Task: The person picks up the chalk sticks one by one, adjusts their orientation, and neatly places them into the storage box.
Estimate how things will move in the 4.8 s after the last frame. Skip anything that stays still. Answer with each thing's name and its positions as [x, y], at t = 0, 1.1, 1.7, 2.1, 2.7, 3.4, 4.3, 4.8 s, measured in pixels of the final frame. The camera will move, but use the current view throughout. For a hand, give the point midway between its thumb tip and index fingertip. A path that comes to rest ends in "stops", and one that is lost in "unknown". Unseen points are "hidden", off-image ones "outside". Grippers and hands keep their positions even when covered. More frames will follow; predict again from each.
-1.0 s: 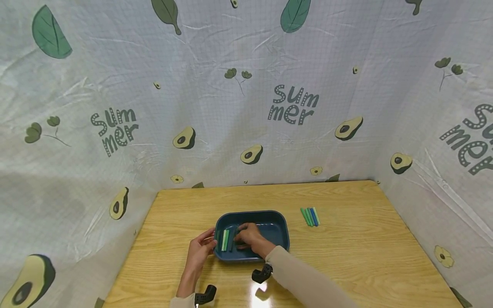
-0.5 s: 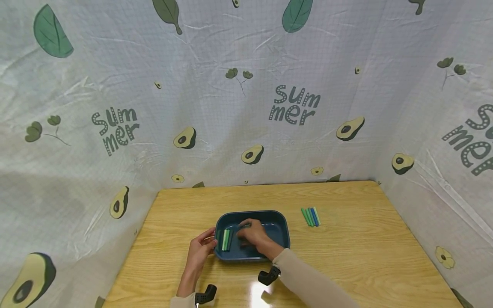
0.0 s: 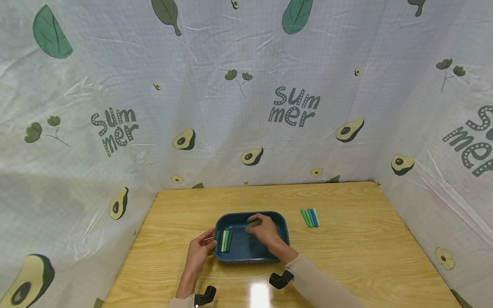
right hand: [243, 225] [283, 201] [308, 199] [317, 201] [319, 206] [318, 212] stops

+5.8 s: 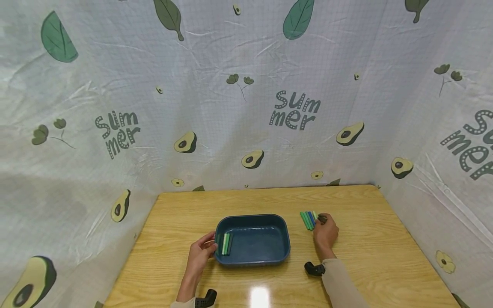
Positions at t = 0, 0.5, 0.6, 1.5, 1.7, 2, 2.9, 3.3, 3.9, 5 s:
pale green chalk stick: [316, 216] [317, 215] [317, 214] [320, 214] [319, 214] [319, 213] [311, 213] [305, 213] [288, 215] [256, 227]
right hand: [316, 217] [319, 215] [319, 215] [319, 213] [317, 213] [316, 212] [311, 208] [305, 207] [287, 210] [255, 222]

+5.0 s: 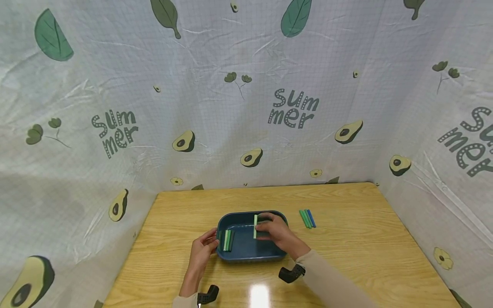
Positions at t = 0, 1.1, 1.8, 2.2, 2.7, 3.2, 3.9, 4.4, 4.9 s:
pale green chalk stick: [255, 226] [242, 237] [236, 241] stops
right hand: [254, 221] [240, 234] [240, 234] [244, 226] [260, 216] [277, 208] [312, 199] [319, 202] [318, 209]

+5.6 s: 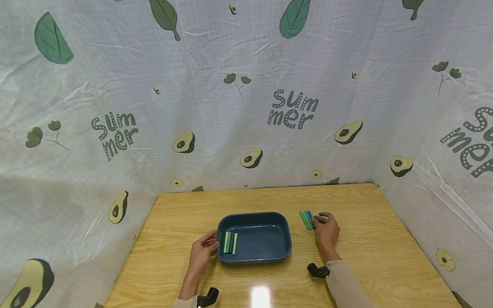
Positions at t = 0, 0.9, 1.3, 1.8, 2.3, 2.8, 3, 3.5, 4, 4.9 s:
blue chalk stick: [310, 216] [309, 215] [309, 215] [313, 215] [313, 215] [314, 215] [313, 215] [311, 215] [301, 215] [278, 221]
right hand: [313, 215] [310, 217] [310, 216] [312, 216] [312, 214] [312, 214] [311, 213] [309, 211] [301, 210] [277, 216]

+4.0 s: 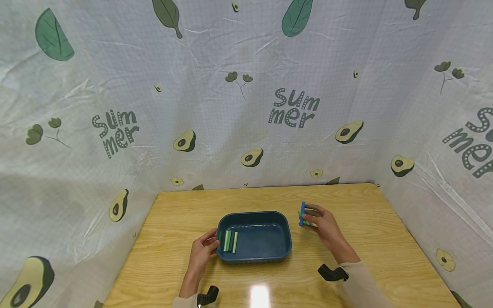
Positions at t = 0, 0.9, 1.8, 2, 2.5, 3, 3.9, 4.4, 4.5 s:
blue chalk stick: [302, 214] [278, 220] [254, 230] [252, 233] [247, 237] [245, 240] [238, 244] stops
right hand: [302, 209] [277, 216] [252, 226] [250, 229] [245, 235] [242, 237] [246, 229] [256, 221] [260, 219]

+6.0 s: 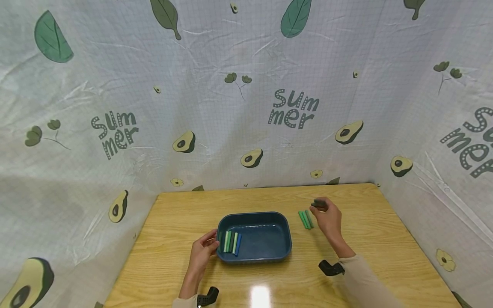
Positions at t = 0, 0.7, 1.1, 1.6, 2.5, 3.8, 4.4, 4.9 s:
right hand: [309, 204] [315, 210] [313, 212] [311, 214] [307, 216] [307, 216] [311, 214] [310, 213]

